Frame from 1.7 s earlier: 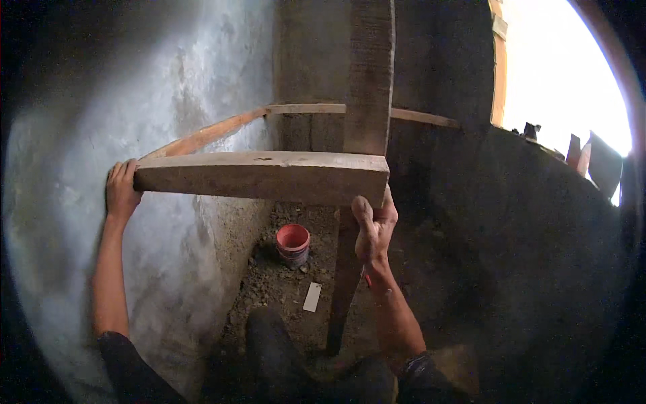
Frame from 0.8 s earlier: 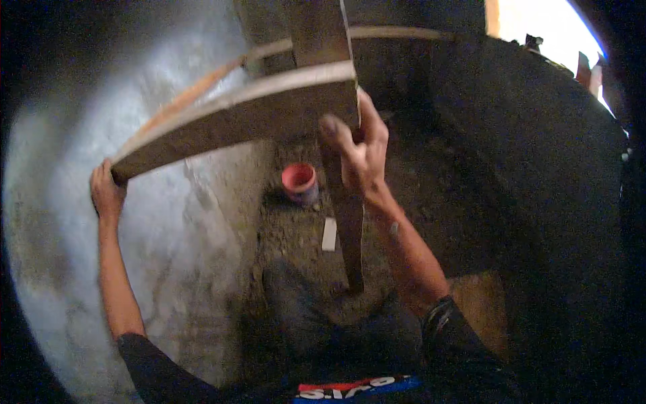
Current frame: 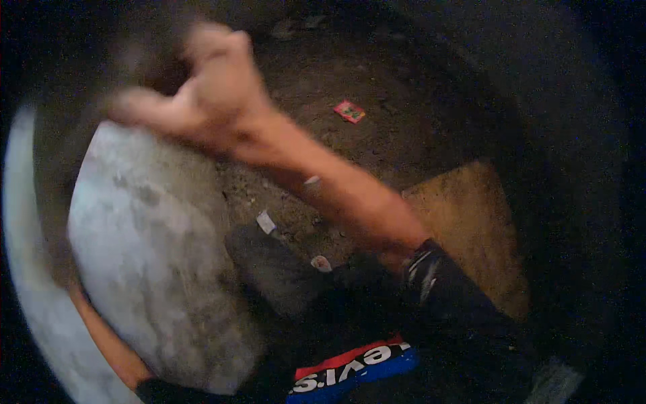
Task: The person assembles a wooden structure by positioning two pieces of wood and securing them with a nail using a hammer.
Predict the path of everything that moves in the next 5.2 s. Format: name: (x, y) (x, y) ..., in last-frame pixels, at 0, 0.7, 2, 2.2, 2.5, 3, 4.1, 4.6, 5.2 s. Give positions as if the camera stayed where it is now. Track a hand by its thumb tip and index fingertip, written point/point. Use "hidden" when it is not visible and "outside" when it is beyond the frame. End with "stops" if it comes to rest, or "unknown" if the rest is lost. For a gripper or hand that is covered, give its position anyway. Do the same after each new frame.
short thick wooden beam: (66, 151) (108, 175) (76, 264) (81, 244) (83, 219) (94, 178) (108, 146) (108, 142) (106, 134)
long wooden plank: (172, 66) (232, 217) (74, 72) (79, 67) (72, 70) (79, 41) (120, 16) (128, 15) (131, 6)
left hand: (62, 237)/(49, 237) (136, 201)/(110, 177) (71, 254)/(62, 249) (69, 255)/(62, 251) (67, 254)/(62, 251) (68, 243)/(58, 243) (72, 247)/(54, 239) stops
right hand: (111, 124)/(136, 50) (149, 275)/(129, 185) (131, 185)/(119, 71) (120, 158)/(130, 63) (120, 154)/(140, 66) (122, 137)/(148, 48) (148, 103)/(165, 46) (153, 103)/(168, 50) (153, 88)/(168, 42)

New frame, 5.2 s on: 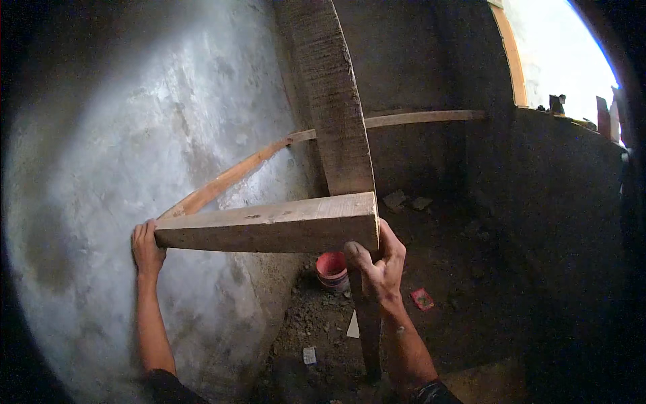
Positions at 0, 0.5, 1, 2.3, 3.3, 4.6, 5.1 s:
short thick wooden beam: (268, 226) (263, 223) (257, 226) (272, 223) (227, 200) (358, 359) (350, 360)
long wooden plank: (348, 174) (351, 176) (361, 171) (360, 181) (467, 273) (411, 363) (402, 370)
left hand: (157, 242)/(152, 222) (159, 244)/(154, 226) (162, 241)/(158, 226) (160, 244)/(153, 220) (180, 224)/(162, 203) (283, 368)/(286, 353) (280, 364)/(283, 351)
right hand: (343, 245)/(357, 218) (351, 234)/(357, 216) (366, 232)/(369, 215) (361, 236)/(365, 220) (413, 162)/(406, 158) (413, 351)/(411, 357) (403, 355)/(402, 359)

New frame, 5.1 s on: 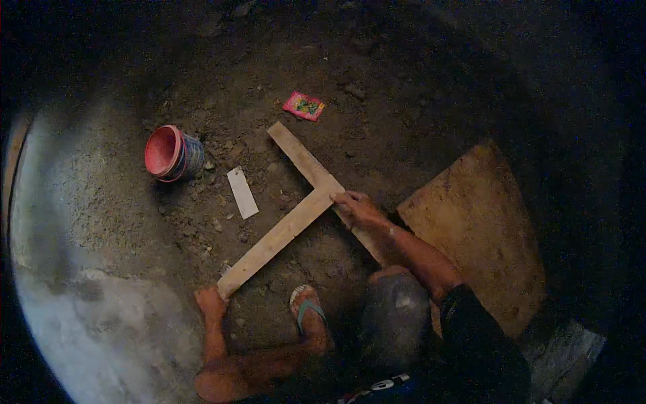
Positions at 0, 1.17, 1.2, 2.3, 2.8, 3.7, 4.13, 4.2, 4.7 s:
short thick wooden beam: (278, 238) (282, 230) (281, 230) (277, 238) (277, 241) (278, 237) (302, 224) stops
long wooden plank: (348, 214) (349, 214) (349, 214) (353, 207) (349, 203) (339, 193) (350, 210) stops
small grey stone: (354, 92) (354, 92) (354, 92) (354, 92) (354, 92) (354, 92) (354, 92) (354, 92) (375, 97)
left hand: (225, 296)/(213, 281) (324, 189)/(334, 178) (324, 190)/(334, 178) (328, 185)/(315, 179) (327, 188)/(312, 179) (328, 195)/(320, 192) (333, 198)/(329, 196) stops
right hand: (335, 197)/(337, 198) (326, 195)/(334, 199) (327, 194)/(335, 198) (334, 190)/(342, 183) (338, 190)/(346, 188) (331, 192)/(342, 185) (350, 170)/(355, 168) (355, 143)/(360, 141) (369, 101)/(373, 89)

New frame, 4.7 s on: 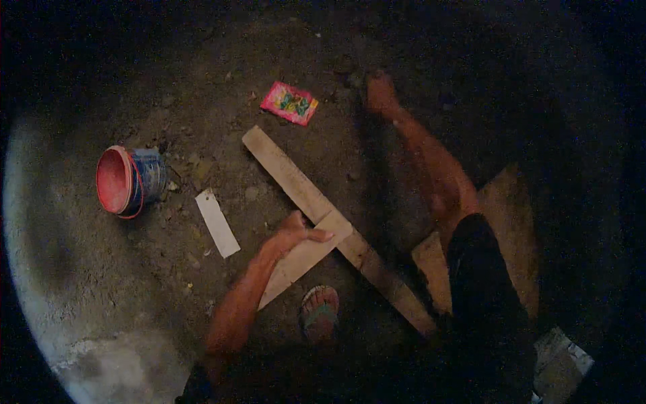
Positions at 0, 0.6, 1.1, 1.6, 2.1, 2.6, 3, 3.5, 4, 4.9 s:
short thick wooden beam: (296, 263) (298, 266) (297, 270) (299, 270) (298, 274) (313, 256) (293, 301) outside outside hidden
long wooden plank: (351, 242) (350, 244) (348, 245) (351, 248) (346, 244) (327, 222) (355, 275) stops
small grey stone: (369, 89) (344, 196) (350, 212) (345, 215) hidden hidden hidden hidden hidden hidden
left hand: (328, 236)/(318, 218) (326, 237)/(317, 214) (323, 239)/(309, 213) (328, 242)/(312, 218) (319, 241)/(299, 223) (320, 233)/(297, 215) (318, 271)/(290, 255) (231, 387)/(220, 384) (184, 400)/(192, 397) (85, 190)/(117, 218)
right hand: (360, 93)/(365, 77) (359, 202)/(356, 182) (350, 224)/(343, 201) (351, 228)/(337, 201) (339, 237)/(338, 219) (340, 212)/(340, 194) (472, 295)/(458, 271) unknown

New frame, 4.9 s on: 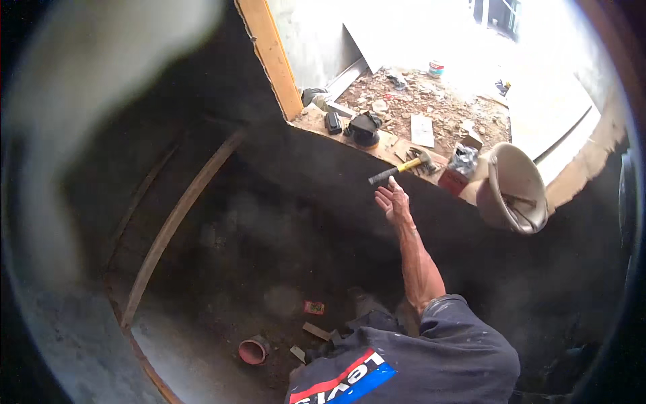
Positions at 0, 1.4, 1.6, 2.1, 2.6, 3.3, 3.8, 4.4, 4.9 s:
yellow-handled claw hammer: (404, 167) (392, 276) (401, 281) (407, 300) (413, 295) (405, 305) (410, 304) (406, 278) (385, 242)
long metal nail: hidden hidden hidden hidden hidden hidden (415, 157) (368, 249) (356, 272)
left hand: (301, 356)/(303, 358) (374, 159)/(371, 159) (406, 148)/(402, 146) (418, 149)/(413, 148) (419, 165)/(422, 165) (414, 168)/(417, 167) (408, 155)/(420, 155) (360, 236)/(360, 236) (342, 267)/(342, 266)
right hand: (393, 178)/(386, 184) (391, 291)/(393, 298) (397, 298)/(398, 305) (400, 314)/(399, 323) (406, 307)/(404, 316) (399, 316)/(397, 324) (403, 313)/(400, 321) (402, 292)/(402, 298) (383, 266)/(384, 267)

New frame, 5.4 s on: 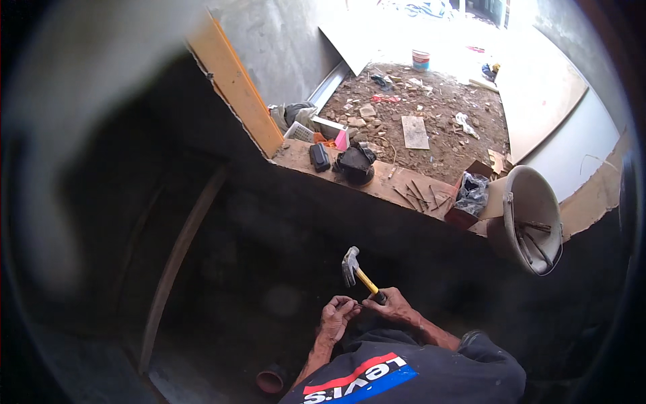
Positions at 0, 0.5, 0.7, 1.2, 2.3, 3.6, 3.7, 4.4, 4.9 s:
yellow-handled claw hammer: (361, 276) (356, 255) (340, 244) (315, 194) (318, 159) (299, 139) (304, 146) (296, 134) (302, 137)
long metal nail: (359, 305) (352, 285) (340, 274) (293, 215) (298, 155) stops
left hand: (349, 302)/(349, 300) (344, 288)/(343, 285) (330, 278)/(329, 274) (285, 223)/(285, 222) (295, 165)/(294, 167) (297, 165)/(296, 167) stops
right hand: (365, 303)/(369, 303) (362, 283)/(365, 284) (351, 270)/(355, 268) (314, 226)/(317, 216) (323, 177)/(325, 177) (302, 158)/(309, 160) (308, 165)/(313, 167) (297, 155)/(305, 158) (304, 156)/(310, 160)

